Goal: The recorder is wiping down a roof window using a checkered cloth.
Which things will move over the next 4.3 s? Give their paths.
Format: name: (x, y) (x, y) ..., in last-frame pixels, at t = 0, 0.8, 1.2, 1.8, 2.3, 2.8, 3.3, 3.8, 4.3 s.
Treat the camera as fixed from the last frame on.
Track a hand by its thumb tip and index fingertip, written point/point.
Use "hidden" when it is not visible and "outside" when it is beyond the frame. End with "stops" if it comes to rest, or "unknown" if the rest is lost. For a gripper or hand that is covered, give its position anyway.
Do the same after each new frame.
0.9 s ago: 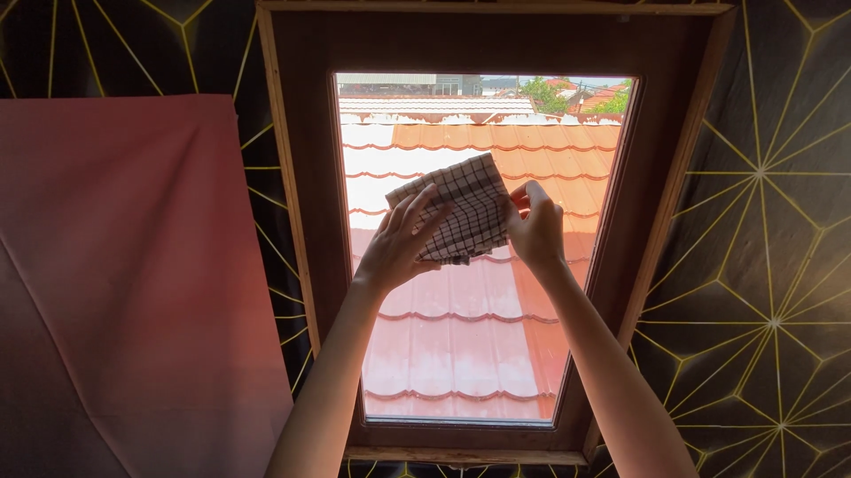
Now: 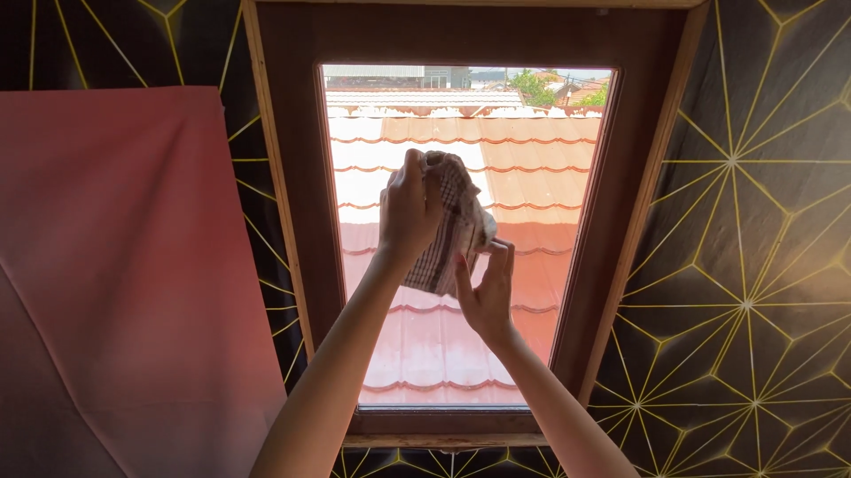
checkered cloth: (444, 223) (467, 246) (472, 295) (456, 249) (456, 223) (447, 173) (438, 246) (429, 163) (441, 205)
left hand: (433, 172)/(424, 171) (497, 267)/(480, 229) (425, 295)/(431, 272) (418, 204)/(394, 193) (412, 218)/(424, 188) (444, 202)/(396, 142) (439, 283)/(399, 217) (427, 215)/(377, 125) (440, 256)/(392, 172)
right hand: (460, 257)/(478, 248) (512, 222)/(482, 216) (489, 268)/(478, 254) (494, 275)/(489, 263) (480, 209)/(478, 198) (436, 218)/(439, 152) (429, 282)/(433, 234) (415, 229)/(411, 165) (433, 258)/(430, 205)

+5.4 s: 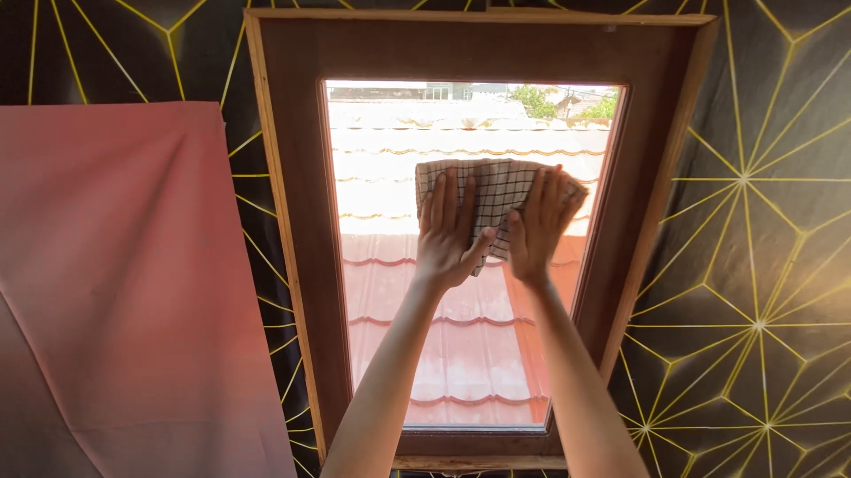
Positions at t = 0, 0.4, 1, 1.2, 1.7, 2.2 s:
checkered cloth: (495, 207) (508, 224) (521, 241) (559, 170) (478, 285) (520, 149)
left hand: (494, 230)/(467, 179) (491, 218)/(513, 187) (420, 239)/(423, 204) (406, 235)/(406, 200) stops
right hand: (510, 210)/(541, 170) (537, 216)/(515, 180) (485, 246)/(493, 213) (515, 171)/(527, 132) (452, 308)/(433, 288) (483, 145)/(498, 108)

